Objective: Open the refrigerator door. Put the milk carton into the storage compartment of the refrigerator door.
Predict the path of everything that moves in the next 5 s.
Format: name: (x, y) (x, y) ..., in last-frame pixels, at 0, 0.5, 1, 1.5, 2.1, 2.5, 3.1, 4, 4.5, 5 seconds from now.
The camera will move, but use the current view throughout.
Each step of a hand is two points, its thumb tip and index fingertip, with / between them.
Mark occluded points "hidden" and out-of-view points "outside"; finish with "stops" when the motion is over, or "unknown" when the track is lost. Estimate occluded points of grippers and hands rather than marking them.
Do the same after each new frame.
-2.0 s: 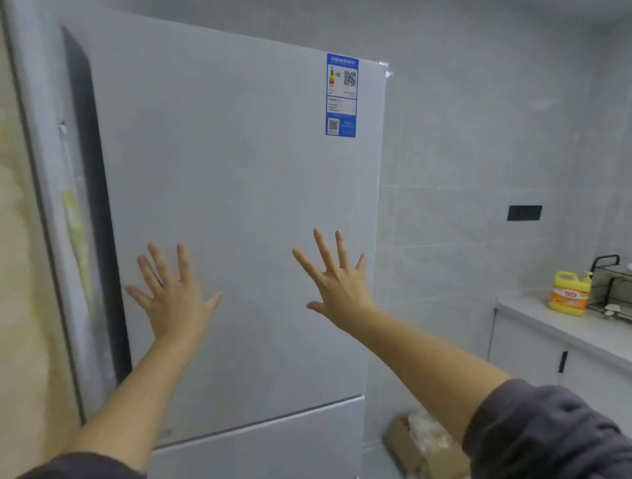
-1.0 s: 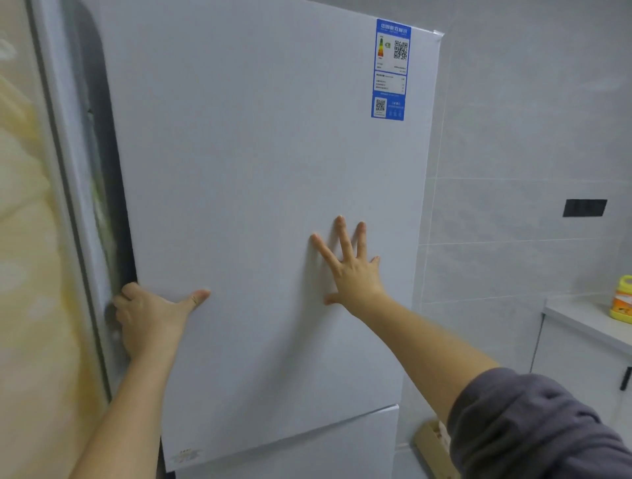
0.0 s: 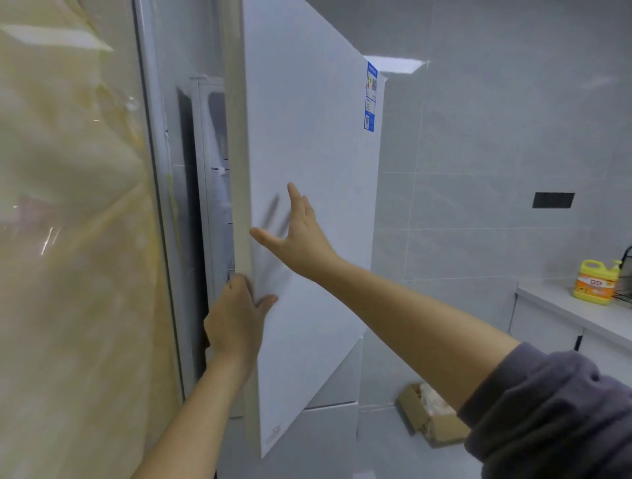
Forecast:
white refrigerator door: (311, 202) (354, 225) (419, 239) (436, 227) (436, 219) (436, 221) (436, 219) (538, 276) hidden hidden
left hand: (275, 291)/(249, 298) (310, 309)/(295, 318) (369, 322)/(355, 335) (405, 304)/(401, 301) (422, 287)/(418, 290) (433, 284)/(428, 288) (434, 284)/(430, 285) outside unknown
right hand: (253, 228)/(293, 182) (345, 229)/(372, 179) (431, 245)/(474, 208) (531, 249)/(584, 226) (464, 299)/(472, 319) (488, 299)/(495, 317) (490, 299)/(489, 304) outside unknown

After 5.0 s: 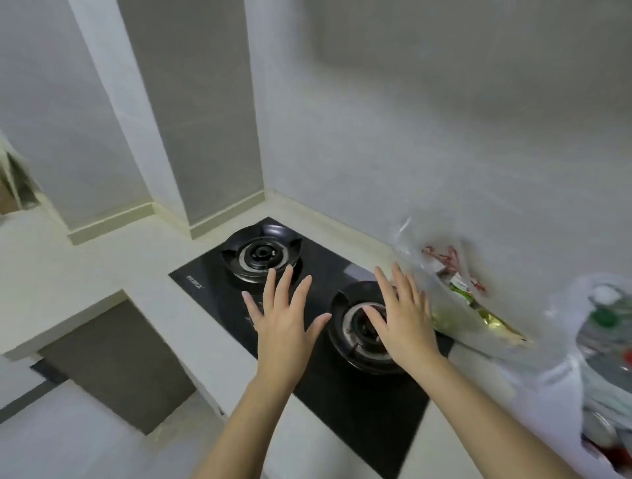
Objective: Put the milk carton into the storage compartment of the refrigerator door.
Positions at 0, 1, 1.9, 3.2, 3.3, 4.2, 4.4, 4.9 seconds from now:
clear plastic bag with red print: (464, 291) (460, 283) (462, 264) (542, 478) outside outside outside outside
left hand: (326, 316)/(306, 282) (418, 286)/(434, 230) (426, 227)/(424, 232) (450, 352)/(444, 368) (457, 391)/(443, 409) (443, 464)/(437, 460) (476, 467)/(484, 421) outside/(498, 426)
right hand: (366, 304)/(379, 266) (508, 320)/(500, 268) (515, 264)/(511, 266) (591, 392)/(561, 375) (597, 433)/(570, 422) outside outside outside

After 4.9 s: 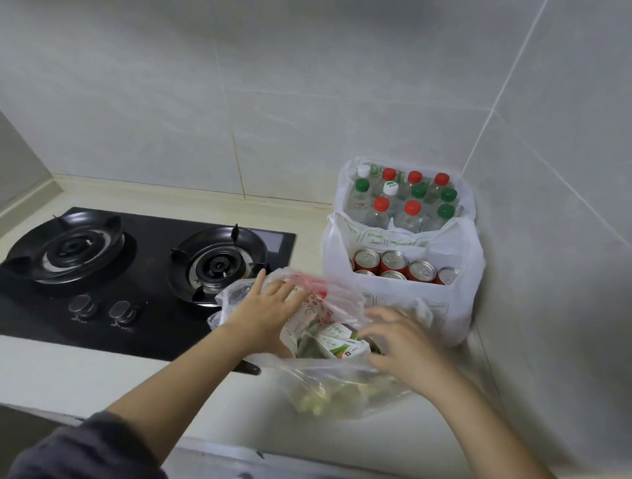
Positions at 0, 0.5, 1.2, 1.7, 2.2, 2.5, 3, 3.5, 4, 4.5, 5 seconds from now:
clear plastic bag with red print: (331, 351) (335, 360) (334, 359) (345, 356) stops
white and green milk carton: (304, 318) (299, 321) (299, 323) (303, 326) (287, 311) (236, 307) (70, 397) outside hidden hidden hidden
white and green milk carton: (342, 344) (342, 344) (342, 344) (338, 345) (334, 327) (307, 296) (190, 321) outside hidden hidden hidden
left hand: (295, 352)/(307, 285) (298, 361)/(307, 302) (290, 348)/(297, 294) (298, 339)/(312, 298) (296, 324)/(289, 280) (251, 312)/(229, 273) outside/(43, 357) unknown
right hand: (362, 352)/(350, 329) (381, 389)/(381, 309) (364, 349)/(358, 327) (340, 356)/(352, 323) (337, 328)/(332, 285) (309, 297)/(303, 253) (201, 267)/(169, 290) outside unknown

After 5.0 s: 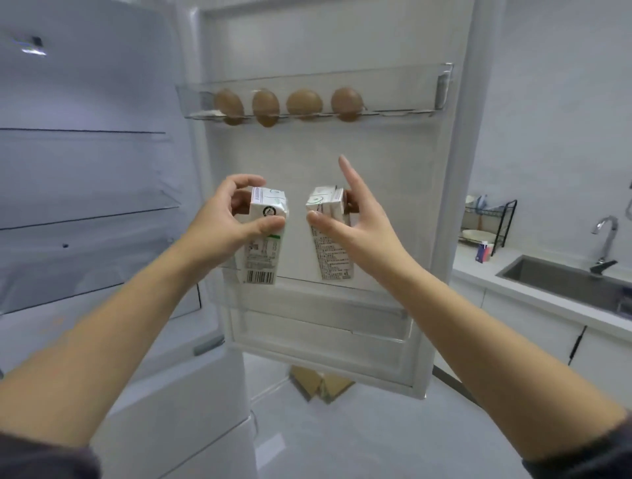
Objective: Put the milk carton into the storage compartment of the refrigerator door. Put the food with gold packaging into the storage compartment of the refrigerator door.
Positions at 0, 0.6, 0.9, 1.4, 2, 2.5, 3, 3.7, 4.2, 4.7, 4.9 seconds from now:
white and green milk carton: (264, 235) (241, 252) (234, 269) (228, 270) (224, 270) (234, 279) (234, 279) hidden hidden hidden hidden
white and green milk carton: (331, 233) (279, 260) (273, 274) (257, 275) (252, 277) (254, 279) (254, 279) hidden hidden hidden hidden
left hand: (282, 220)/(267, 181) (244, 248)/(253, 229) (236, 265)/(246, 249) (229, 265)/(234, 256) (226, 263)/(235, 255) (253, 254)/(255, 218) (504, 456)/(467, 355) unknown
right hand: (305, 212)/(339, 157) (266, 258)/(277, 233) (263, 269)/(272, 248) (245, 272)/(258, 252) (241, 270)/(253, 254) (284, 267)/(300, 237) (563, 465)/(616, 393) unknown

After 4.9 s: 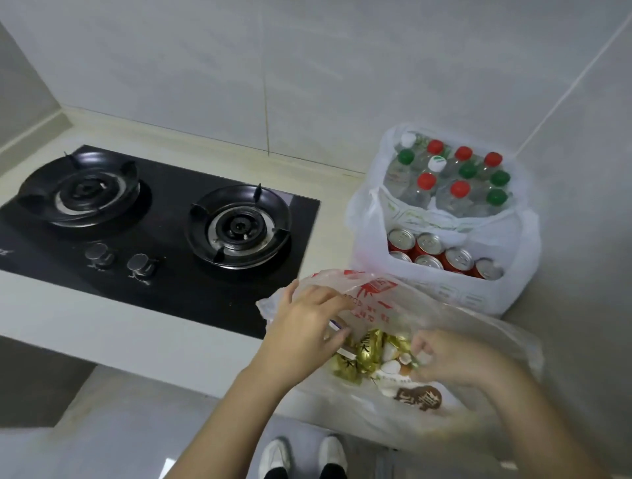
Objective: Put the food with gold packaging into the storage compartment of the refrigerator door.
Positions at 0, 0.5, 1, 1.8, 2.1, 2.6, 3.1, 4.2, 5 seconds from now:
clear plastic bag with red print: (405, 360) (406, 368) (393, 362) (372, 339) (375, 332) (354, 341) (365, 352) stops
gold foil snack packet: (346, 365) (346, 365) (346, 365) (346, 365) (346, 365) (346, 365) (337, 349) (312, 325) outside
cream and brown snack pouch: (413, 383) (404, 381) (400, 378) (398, 363) (391, 345) (382, 334) (383, 336) (366, 293) outside
left hand: (348, 328)/(354, 308) (353, 356)/(363, 330) (347, 365)/(349, 336) (358, 347)/(349, 346) (378, 357)/(368, 368) (342, 389)/(347, 386) (353, 355)/(321, 323) (293, 312)/(288, 325) outside
right hand: (411, 376)/(414, 360) (433, 417)/(426, 371) (433, 406)/(416, 368) (401, 351)/(394, 333) (397, 313)/(394, 324) (398, 330)/(391, 320) (398, 322)/(392, 317) (383, 264)/(378, 276) outside

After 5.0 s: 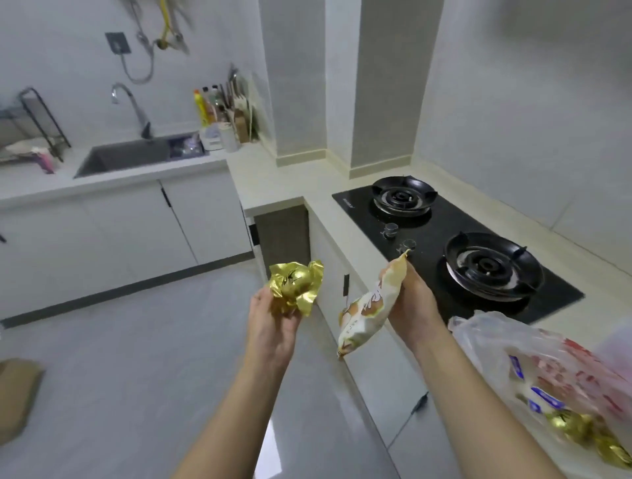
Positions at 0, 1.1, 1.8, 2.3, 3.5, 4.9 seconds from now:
gold foil snack packet: (295, 285) outside outside outside outside hidden
cream and brown snack pouch: (372, 306) outside outside outside outside hidden
left hand: (277, 285)/(280, 281) outside outside outside outside (397, 257)/(380, 209)
right hand: (397, 258)/(386, 271) outside outside outside outside (410, 268)/(430, 224)

